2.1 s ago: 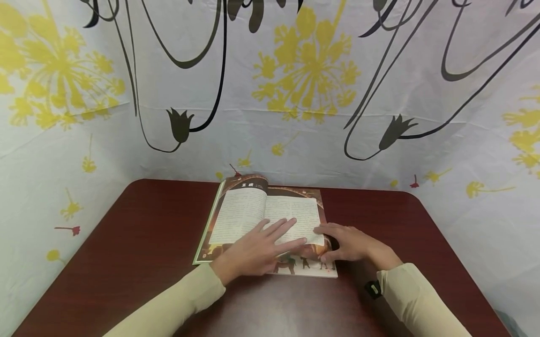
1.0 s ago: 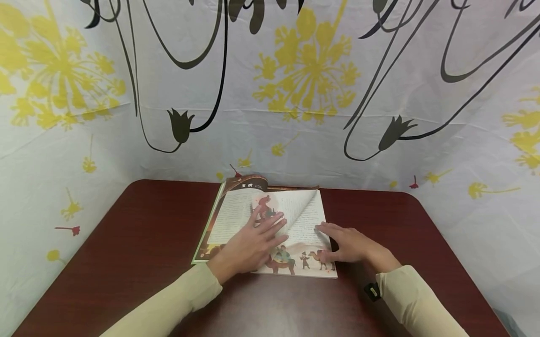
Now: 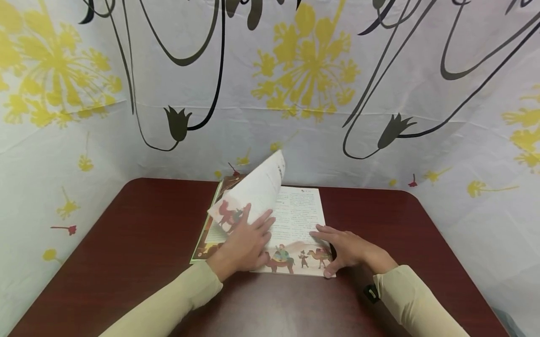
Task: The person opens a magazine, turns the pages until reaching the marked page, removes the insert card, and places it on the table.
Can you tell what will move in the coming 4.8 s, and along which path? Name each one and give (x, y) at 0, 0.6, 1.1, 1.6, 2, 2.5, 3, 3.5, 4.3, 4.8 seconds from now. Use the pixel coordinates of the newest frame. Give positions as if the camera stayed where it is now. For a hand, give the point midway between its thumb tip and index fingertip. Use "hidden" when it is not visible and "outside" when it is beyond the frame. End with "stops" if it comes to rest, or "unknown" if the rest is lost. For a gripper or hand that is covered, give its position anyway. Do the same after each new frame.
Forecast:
left hand: (271, 244) (270, 240) (268, 236) (267, 235) (269, 235) (285, 246) (286, 253) (285, 248) (288, 235) (288, 232)

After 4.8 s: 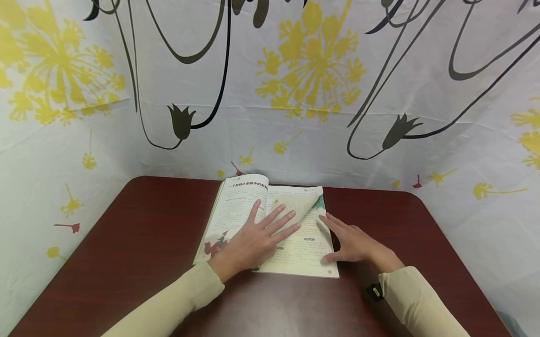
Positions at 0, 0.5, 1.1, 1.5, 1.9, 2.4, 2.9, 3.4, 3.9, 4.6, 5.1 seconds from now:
left hand: (292, 233) (280, 238) (278, 238) (274, 239) (272, 239) (271, 238) (268, 235) (272, 233) (289, 244) (291, 254) (290, 256)
right hand: (326, 238) (322, 250) stops

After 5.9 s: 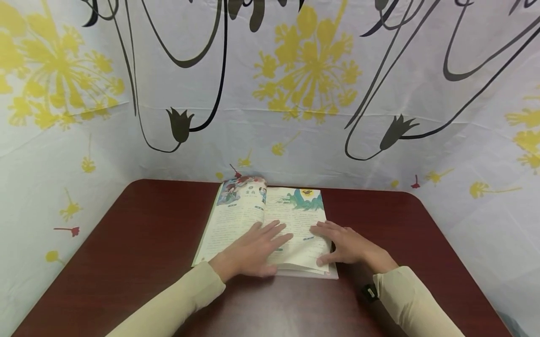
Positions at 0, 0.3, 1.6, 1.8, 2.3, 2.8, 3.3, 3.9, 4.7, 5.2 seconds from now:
left hand: (290, 251) (291, 249) (283, 242) (280, 243) (276, 247) (272, 244) (269, 241) (267, 234) (286, 243) (289, 255)
right hand: (319, 244) (323, 237) (325, 254) stops

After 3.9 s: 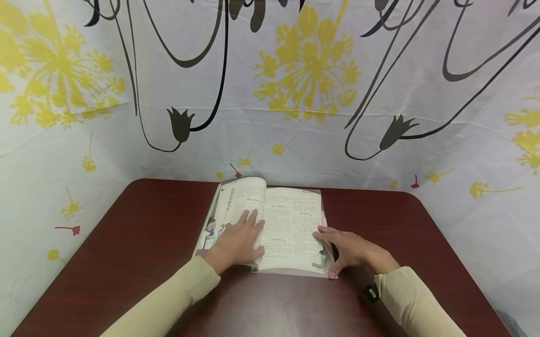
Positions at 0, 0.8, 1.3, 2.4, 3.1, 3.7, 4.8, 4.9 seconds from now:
left hand: (267, 233) (286, 242) (289, 254) (291, 240) (288, 239) (282, 240) (269, 242) (269, 241)

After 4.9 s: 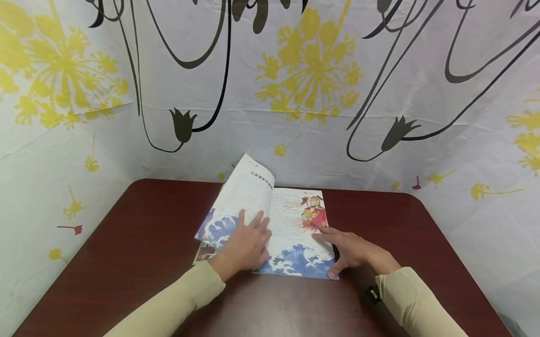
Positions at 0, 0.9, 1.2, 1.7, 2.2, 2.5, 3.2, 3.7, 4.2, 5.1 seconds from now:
left hand: (271, 242) (270, 238) (278, 241) (288, 257) (287, 247) (288, 240) (292, 235) (290, 234) (284, 238) (278, 239)
right hand: (325, 255) (325, 254) (323, 253) (320, 250) (320, 241) (327, 229) (325, 254) (325, 255) unknown

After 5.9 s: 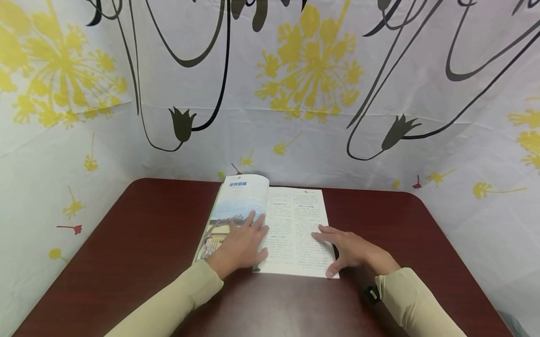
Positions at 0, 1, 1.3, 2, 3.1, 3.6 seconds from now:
left hand: (271, 237) (284, 241) (287, 247) (286, 248) (289, 234) (287, 235)
right hand: (325, 254) (324, 252) (321, 250) (321, 240) (323, 249) (323, 249)

